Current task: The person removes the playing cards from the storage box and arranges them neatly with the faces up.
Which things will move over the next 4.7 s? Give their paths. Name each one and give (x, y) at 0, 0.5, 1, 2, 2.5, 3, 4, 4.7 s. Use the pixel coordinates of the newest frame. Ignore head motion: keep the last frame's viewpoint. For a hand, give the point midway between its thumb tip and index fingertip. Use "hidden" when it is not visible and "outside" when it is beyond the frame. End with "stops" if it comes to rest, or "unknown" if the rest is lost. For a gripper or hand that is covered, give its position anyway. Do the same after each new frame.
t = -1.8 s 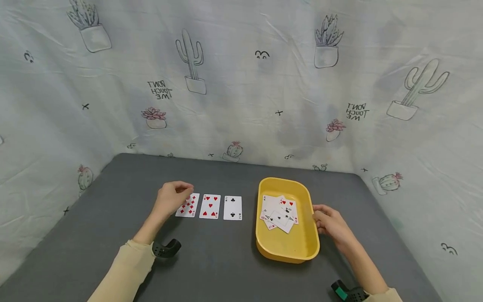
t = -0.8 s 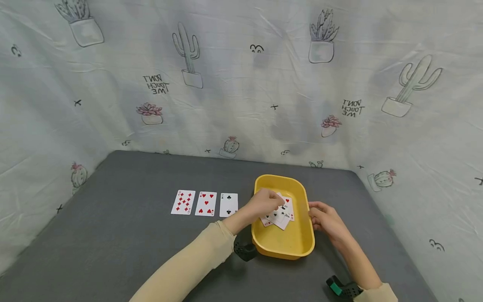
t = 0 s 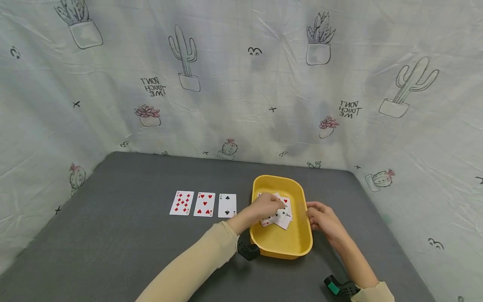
ace of clubs playing card: (280, 216) (283, 218) (283, 219) (284, 219) (285, 217) (286, 221) (282, 210) (211, 187)
left hand: (282, 208) (281, 203) (281, 203) (279, 208) (276, 204) (277, 208) (274, 206) (201, 186)

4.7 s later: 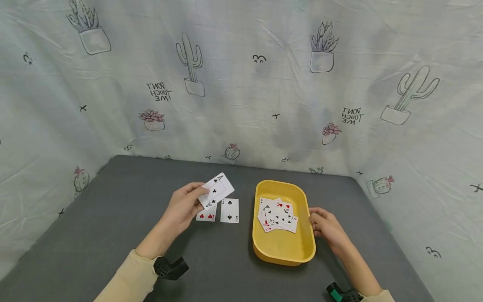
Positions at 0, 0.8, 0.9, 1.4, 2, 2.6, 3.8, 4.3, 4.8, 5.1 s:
ace of clubs playing card: (215, 190) (155, 194) (156, 195) (155, 198) (154, 199) (156, 207) stops
left hand: (205, 190) (147, 196) (146, 198) (144, 202) (142, 204) (143, 210) (142, 211) (142, 210) (141, 207) (139, 205)

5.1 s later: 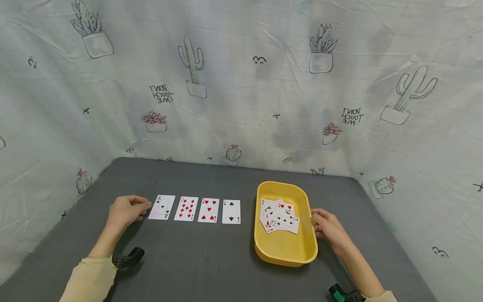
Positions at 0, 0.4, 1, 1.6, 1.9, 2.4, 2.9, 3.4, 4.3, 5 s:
left hand: (143, 206) (145, 202) (190, 200) (279, 205) (283, 206) (282, 214) (283, 213) (281, 212) (279, 208) (286, 218)

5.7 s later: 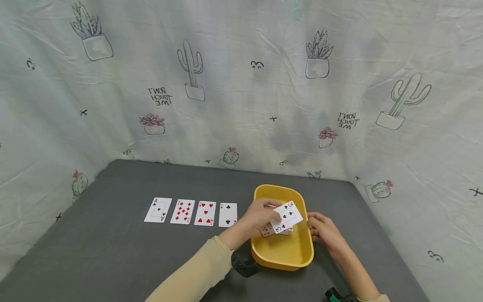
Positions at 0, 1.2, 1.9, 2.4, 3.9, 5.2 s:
five of clubs playing card: (286, 216) (158, 192) (126, 198) (132, 206) stops
left hand: (280, 215) (152, 191) (117, 198) (120, 205) (119, 209) (115, 207)

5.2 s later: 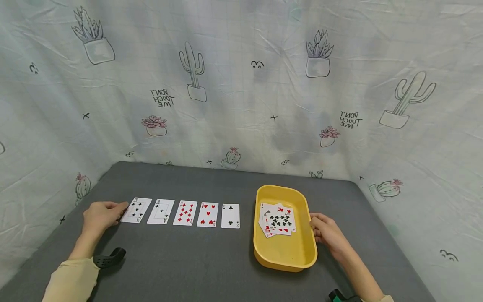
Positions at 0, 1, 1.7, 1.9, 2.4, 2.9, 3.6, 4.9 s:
ten of clubs playing card: (281, 221) (281, 221) (281, 221) (281, 221) (281, 221) (281, 221) (282, 221) (295, 239)
left hand: (118, 209) (135, 200) (193, 209) (220, 218) (277, 213) (283, 210) (279, 210) (286, 232)

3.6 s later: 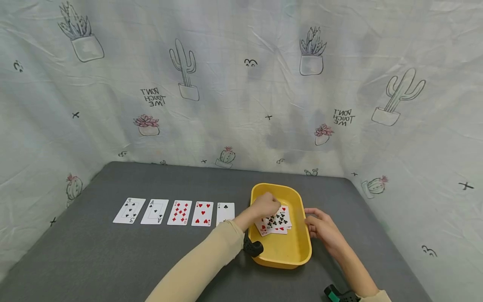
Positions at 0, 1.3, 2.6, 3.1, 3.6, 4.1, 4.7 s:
ten of clubs playing card: (276, 219) (290, 237) (268, 207) (226, 196) (174, 190) (107, 195) (98, 209)
left hand: (274, 209) (280, 230) (262, 202) (217, 190) (163, 182) (98, 188) (86, 206)

